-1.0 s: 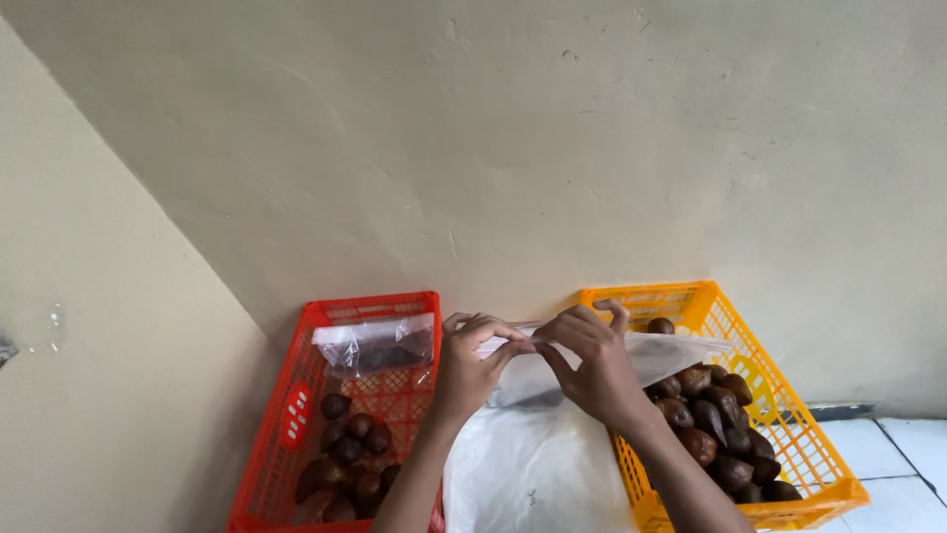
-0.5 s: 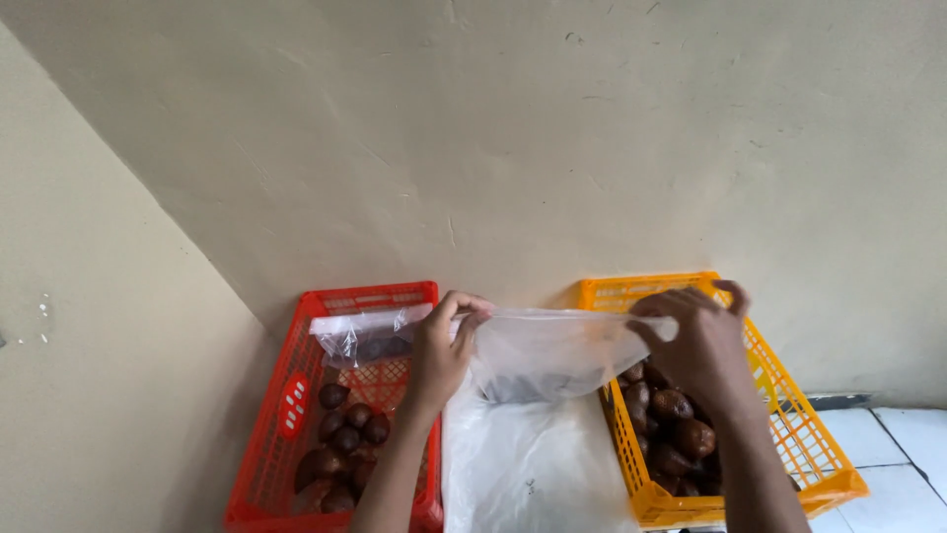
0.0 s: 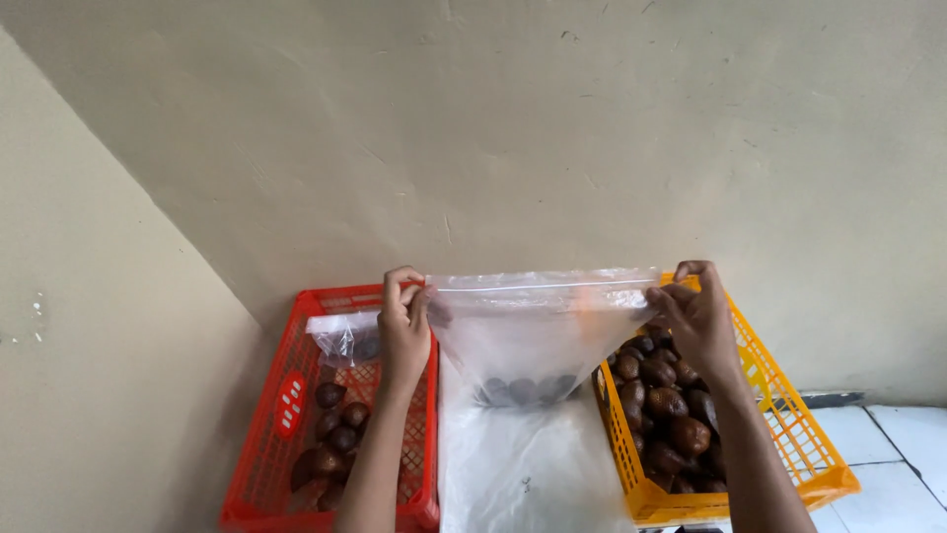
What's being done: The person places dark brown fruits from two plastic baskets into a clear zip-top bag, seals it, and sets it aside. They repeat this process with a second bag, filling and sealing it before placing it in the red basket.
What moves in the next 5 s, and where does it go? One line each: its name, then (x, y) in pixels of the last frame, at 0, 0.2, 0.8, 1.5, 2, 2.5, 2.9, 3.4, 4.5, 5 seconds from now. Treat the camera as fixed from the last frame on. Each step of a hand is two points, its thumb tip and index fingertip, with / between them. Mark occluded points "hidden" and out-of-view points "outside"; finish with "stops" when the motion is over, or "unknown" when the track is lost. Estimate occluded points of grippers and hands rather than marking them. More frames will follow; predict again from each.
clear zip-top bag with dark brown fruits: (533, 341) (533, 340) (527, 330) (533, 335) (539, 345) (538, 352) (537, 361) (533, 368) (532, 381) (533, 385)
left hand: (427, 284)/(420, 278) (428, 288)/(436, 286) (445, 281)/(422, 255) (453, 305)/(452, 287) (451, 322)/(452, 297) (442, 308)/(453, 298) (465, 350)/(459, 324) (458, 339)/(461, 315) (460, 359)/(475, 355) (505, 368)/(504, 347)
right hand: (651, 291)/(673, 275) (646, 304)/(631, 288) (614, 323)/(640, 273) (644, 317)/(648, 282) (651, 323)/(644, 307) (650, 313)/(642, 301) (628, 358)/(629, 332) (627, 340)/(616, 320) (603, 352)/(595, 351) (567, 361)/(559, 365)

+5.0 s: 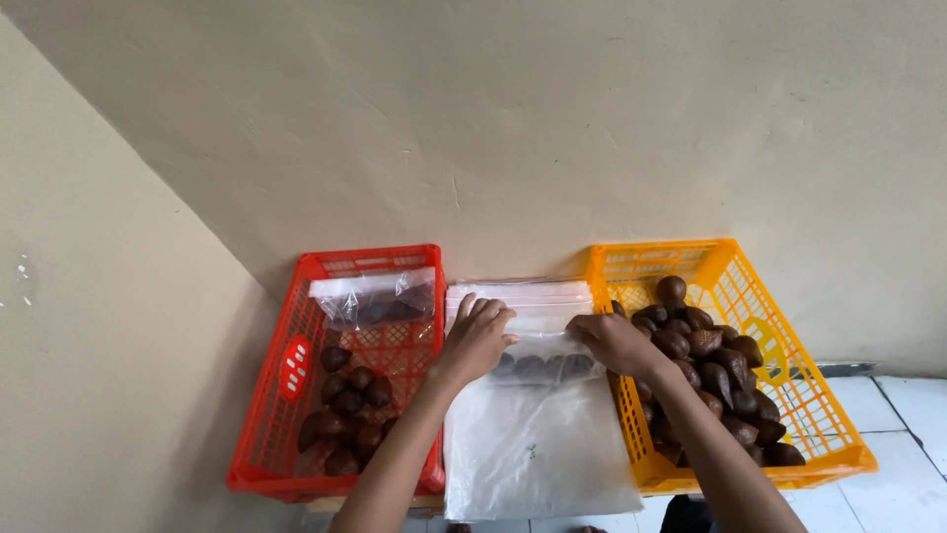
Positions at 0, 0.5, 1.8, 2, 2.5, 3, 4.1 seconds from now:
clear zip-top bag with dark brown fruits: (542, 358) (543, 359) (543, 362) (546, 331) (441, 253) (377, 310) (379, 321)
left hand: (513, 340)/(512, 319) (498, 338)/(498, 349) (492, 350)/(492, 350) (497, 307)/(494, 310) (363, 236)/(370, 217) (316, 300)/(320, 295) (360, 304)/(358, 289)
right hand: (578, 335)/(569, 339) (572, 336)/(566, 324) (593, 356)/(588, 337) (600, 307)/(596, 294) (496, 226)/(504, 201) (407, 290)/(408, 274) (403, 344)/(404, 312)

